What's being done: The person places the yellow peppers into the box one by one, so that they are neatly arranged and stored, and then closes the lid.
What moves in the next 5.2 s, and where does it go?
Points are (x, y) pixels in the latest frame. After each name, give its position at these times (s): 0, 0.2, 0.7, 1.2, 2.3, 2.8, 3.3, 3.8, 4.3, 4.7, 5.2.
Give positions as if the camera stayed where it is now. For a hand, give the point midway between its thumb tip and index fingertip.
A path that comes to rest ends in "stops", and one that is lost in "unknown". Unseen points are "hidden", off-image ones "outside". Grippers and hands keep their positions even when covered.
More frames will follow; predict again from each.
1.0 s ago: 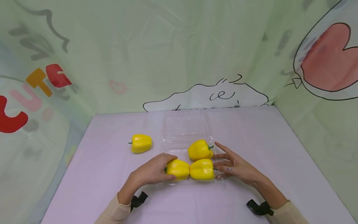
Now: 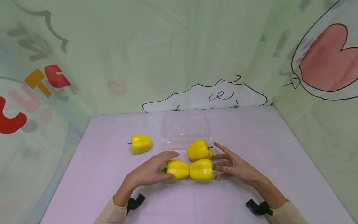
yellow bell pepper: (140, 144) (140, 144) (140, 144) (140, 144) (141, 144) (141, 144) (141, 144) (142, 143) (149, 142) (158, 144) (168, 147)
left hand: (185, 165) (183, 163) (171, 150) (154, 138) (148, 139) (146, 140) (147, 140) (147, 139) (154, 137) (164, 140) (174, 143)

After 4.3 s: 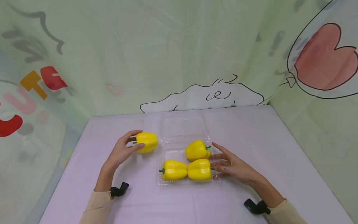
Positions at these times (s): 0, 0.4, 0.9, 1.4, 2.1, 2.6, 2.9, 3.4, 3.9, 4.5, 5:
yellow bell pepper: (147, 142) (156, 144) (166, 148) (171, 148) (174, 149) stops
left hand: (152, 138) (161, 140) (172, 143) (177, 144) (180, 145) stops

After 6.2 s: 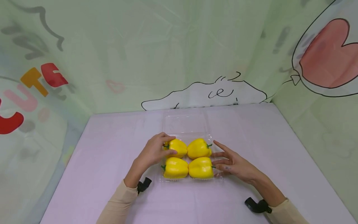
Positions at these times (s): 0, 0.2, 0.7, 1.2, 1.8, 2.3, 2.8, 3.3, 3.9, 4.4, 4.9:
left hand: (184, 145) (184, 146) (184, 146) (184, 146) (184, 147) (183, 146) (183, 147) (183, 148) (183, 147) (177, 131) (164, 120)

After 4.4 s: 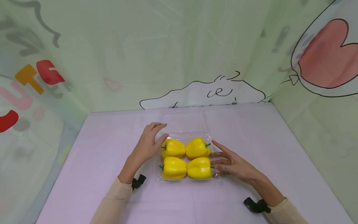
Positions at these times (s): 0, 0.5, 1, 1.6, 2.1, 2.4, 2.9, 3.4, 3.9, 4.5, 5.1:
clear plastic box with hinged lid: (185, 148) (185, 148) (185, 148) (185, 148) (185, 148) (185, 147) (185, 144) (185, 144) (186, 153) (187, 159) (187, 159)
left hand: (176, 131) (162, 119) (165, 118) (169, 119) (169, 119) (168, 116) (166, 114) (164, 119) (161, 137) (164, 161) (165, 168)

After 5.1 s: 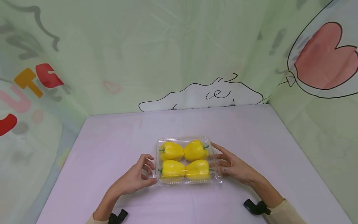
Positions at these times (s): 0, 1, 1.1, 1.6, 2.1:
left hand: (165, 170) (164, 185) stops
right hand: (220, 156) (226, 179) stops

